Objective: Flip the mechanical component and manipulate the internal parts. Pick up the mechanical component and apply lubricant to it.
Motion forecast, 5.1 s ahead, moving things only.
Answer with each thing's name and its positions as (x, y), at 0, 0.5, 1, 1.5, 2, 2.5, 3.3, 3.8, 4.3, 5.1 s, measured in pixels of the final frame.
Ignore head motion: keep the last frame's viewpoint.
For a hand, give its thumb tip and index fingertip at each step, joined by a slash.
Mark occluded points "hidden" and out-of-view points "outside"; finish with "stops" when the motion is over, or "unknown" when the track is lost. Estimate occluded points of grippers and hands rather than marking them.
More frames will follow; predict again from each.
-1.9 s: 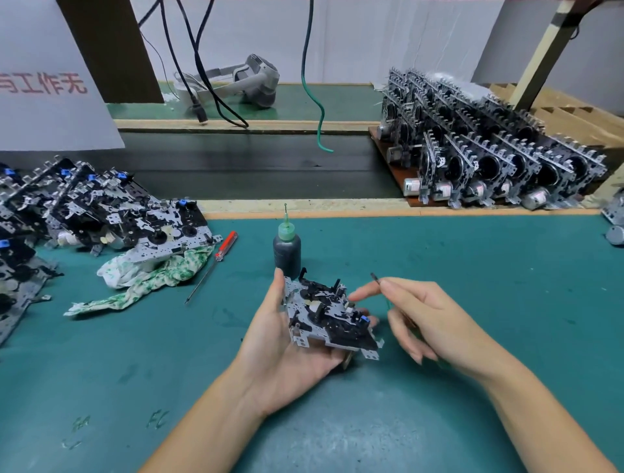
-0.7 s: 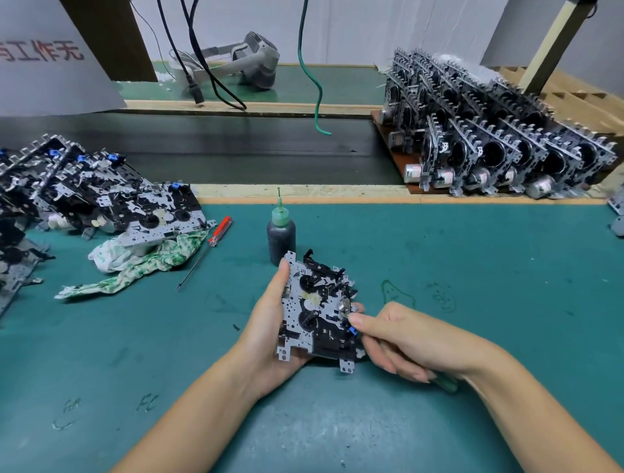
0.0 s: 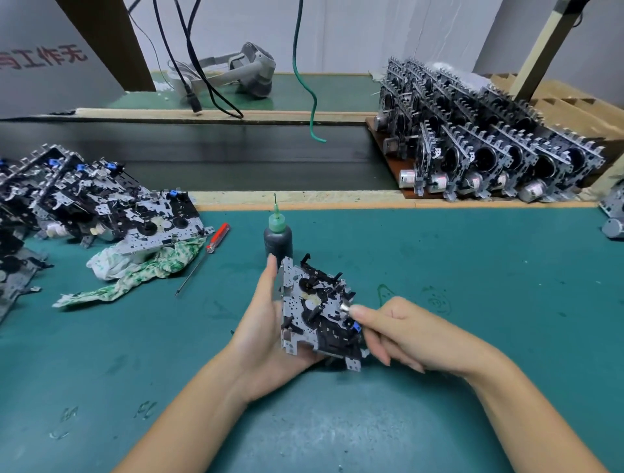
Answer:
metal cassette mechanism: (320, 314) (320, 307) (314, 323) (307, 312) stops
dark lubricant bottle with green nozzle: (278, 239) (278, 239) (278, 239) (278, 239) (290, 218) (412, 243) (417, 268) (415, 270) (415, 270) (425, 259)
green-handled screwdriver: (410, 340) (410, 322) (387, 296) (388, 298) (390, 300) stops
left hand: (280, 255)/(349, 288) (264, 249)/(345, 288) (300, 284)/(349, 298) (310, 275)/(347, 286) (307, 279)/(348, 292) (286, 260)/(345, 290) (292, 269)/(341, 288) stops
right hand: (348, 302)/(383, 362) (373, 276)/(381, 313) (375, 296)/(351, 266) (296, 228)/(293, 215) (275, 217)/(276, 207) (406, 237)/(403, 229) (411, 246)/(408, 273) (408, 248)/(406, 276) (409, 247)/(407, 274) (427, 245)/(409, 250)

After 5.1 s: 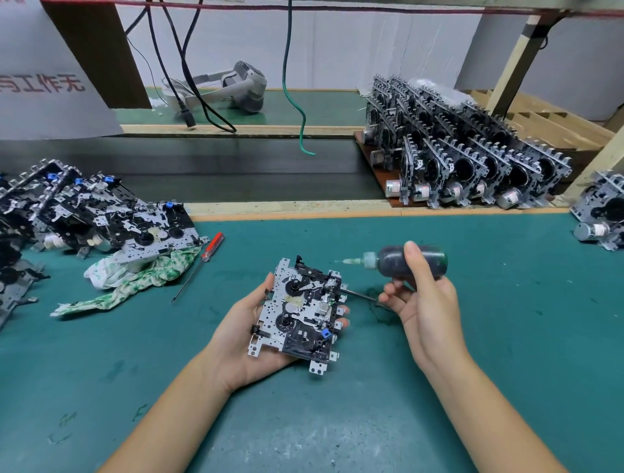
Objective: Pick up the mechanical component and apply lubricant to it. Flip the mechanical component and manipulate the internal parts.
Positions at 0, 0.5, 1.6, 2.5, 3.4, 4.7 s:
metal cassette mechanism: (299, 314) (300, 315) (329, 313) stops
dark lubricant bottle with green nozzle: (408, 261) (392, 263) (396, 258) stops
left hand: (283, 274)/(330, 291) (282, 274)/(331, 294) (277, 258)/(270, 289) (328, 369)/(273, 361) (319, 379)/(281, 358) (311, 358)/(268, 358)
right hand: (409, 248)/(394, 254) (377, 267)/(392, 246) (357, 343)/(389, 332) (347, 342)/(381, 338) (347, 349)/(385, 341) (353, 349)/(388, 342)

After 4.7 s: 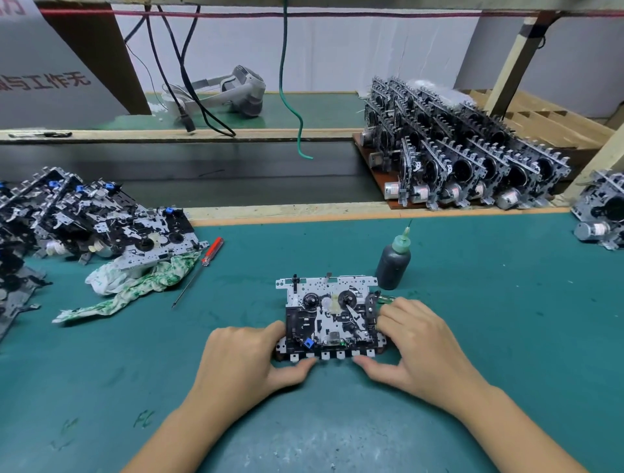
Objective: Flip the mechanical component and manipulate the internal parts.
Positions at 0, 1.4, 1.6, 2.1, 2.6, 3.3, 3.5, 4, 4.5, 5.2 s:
metal cassette mechanism: (331, 318) (316, 321) (319, 318) stops
left hand: (310, 362)/(267, 363) (322, 286)/(318, 272) (327, 282)/(323, 288) (327, 291)/(336, 289) (329, 291)/(334, 290) (329, 292)/(334, 290) (329, 293)/(333, 291) (328, 292)/(333, 292) (332, 296)/(332, 292) (326, 296)/(334, 293)
right hand: (352, 352)/(387, 345) (322, 332)/(328, 289) (320, 323)/(325, 295) (321, 323)/(325, 295) (321, 325)/(325, 299) (356, 303)/(350, 282) (361, 296)/(351, 270) (385, 321)/(360, 319) (357, 320)/(339, 277) (326, 325)/(328, 295)

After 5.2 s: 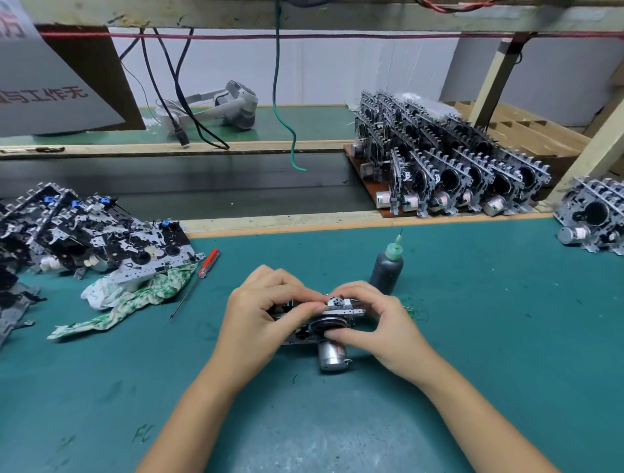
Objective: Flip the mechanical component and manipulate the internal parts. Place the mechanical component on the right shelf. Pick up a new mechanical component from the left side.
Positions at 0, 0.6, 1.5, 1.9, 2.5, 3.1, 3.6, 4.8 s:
metal cassette mechanism: (321, 325) (313, 327) (575, 273) (567, 220) (563, 216) stops
metal cassette mechanism: (12, 297) (12, 297) (12, 297) (12, 297) (12, 297) (12, 297) (12, 297) outside
left hand: (323, 304)/(330, 301) (308, 286)/(307, 292) (554, 238)/(578, 201) (538, 269)/(542, 227) (551, 260)/(553, 223) (519, 196)/(522, 207) (87, 281)/(92, 274) outside
right hand: (323, 332)/(325, 302) (303, 315)/(326, 295) (563, 228)/(602, 249) (573, 189)/(587, 205) (576, 188)/(589, 197) (514, 202)/(489, 220) (98, 282)/(101, 284) outside

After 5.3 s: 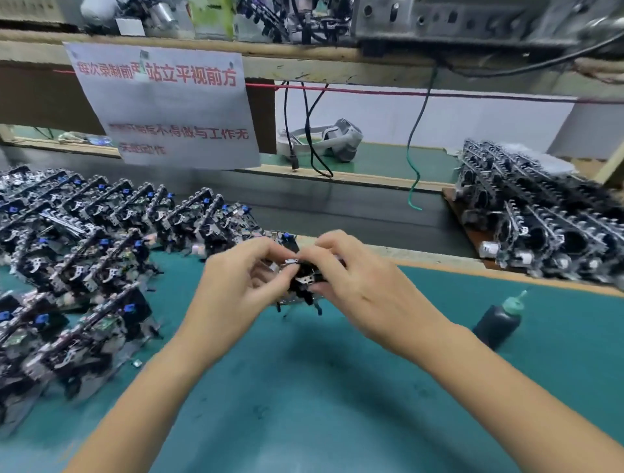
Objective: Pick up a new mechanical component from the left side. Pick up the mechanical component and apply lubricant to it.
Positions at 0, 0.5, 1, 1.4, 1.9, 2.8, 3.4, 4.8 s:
metal cassette mechanism: (297, 278) (422, 360) (435, 367) (443, 368) (442, 367) (438, 386) stops
dark lubricant bottle with green nozzle: (497, 324) (497, 324) (497, 324) (497, 324) (501, 325) (506, 327) (489, 331) (524, 326)
left hand: (292, 270)/(298, 265) (388, 381)/(383, 372) (415, 411)/(404, 302) (423, 423)/(418, 307) (422, 422)/(406, 300) (403, 426)/(416, 329) (404, 426)/(418, 328) (344, 295)/(344, 284)
right hand: (313, 276)/(305, 257) (397, 393)/(401, 382) (556, 298)/(532, 291) (502, 303)/(542, 292) (471, 327)/(498, 310) (507, 303)/(488, 314) (467, 304)/(477, 327) (536, 298)/(504, 308)

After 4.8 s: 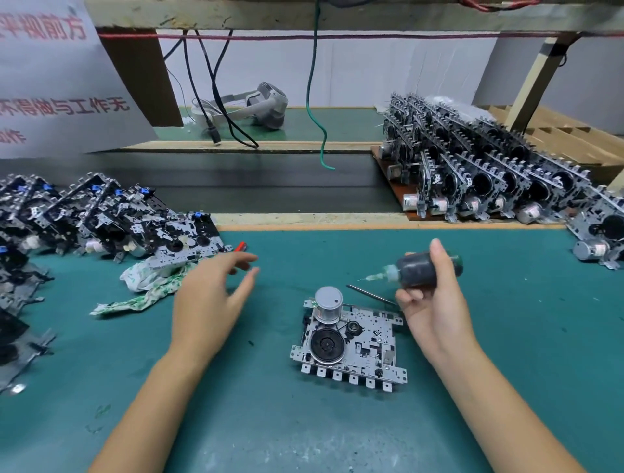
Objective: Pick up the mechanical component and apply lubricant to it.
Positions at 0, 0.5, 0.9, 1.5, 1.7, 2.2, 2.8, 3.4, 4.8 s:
metal cassette mechanism: (351, 342) (351, 342) (351, 342) (351, 342) (351, 342) (351, 342) (351, 342) (352, 343) (319, 321)
dark lubricant bottle with green nozzle: (425, 270) (401, 272) (416, 264) (403, 262) (398, 264) (387, 274) (409, 263) (439, 262) (402, 291)
green-stained white cloth: (158, 292) (188, 277) (211, 238) (318, 254) (316, 256) (311, 266) (264, 241) (276, 246) (276, 246)
left hand: (256, 270)/(256, 258) (206, 279)/(190, 271) (213, 248)/(208, 243) (304, 261)/(301, 254) (295, 295)/(303, 253) (306, 278)/(294, 254) (261, 231)/(246, 214) (357, 315)/(341, 292) (320, 294)/(359, 272)
right hand: (433, 242)/(410, 256) (408, 246)/(385, 258) (428, 239)/(399, 248) (404, 256)/(379, 250) (372, 266)/(378, 249) (367, 276)/(367, 255) (404, 254)/(389, 253) (449, 237)/(418, 248) (384, 271)/(379, 272)

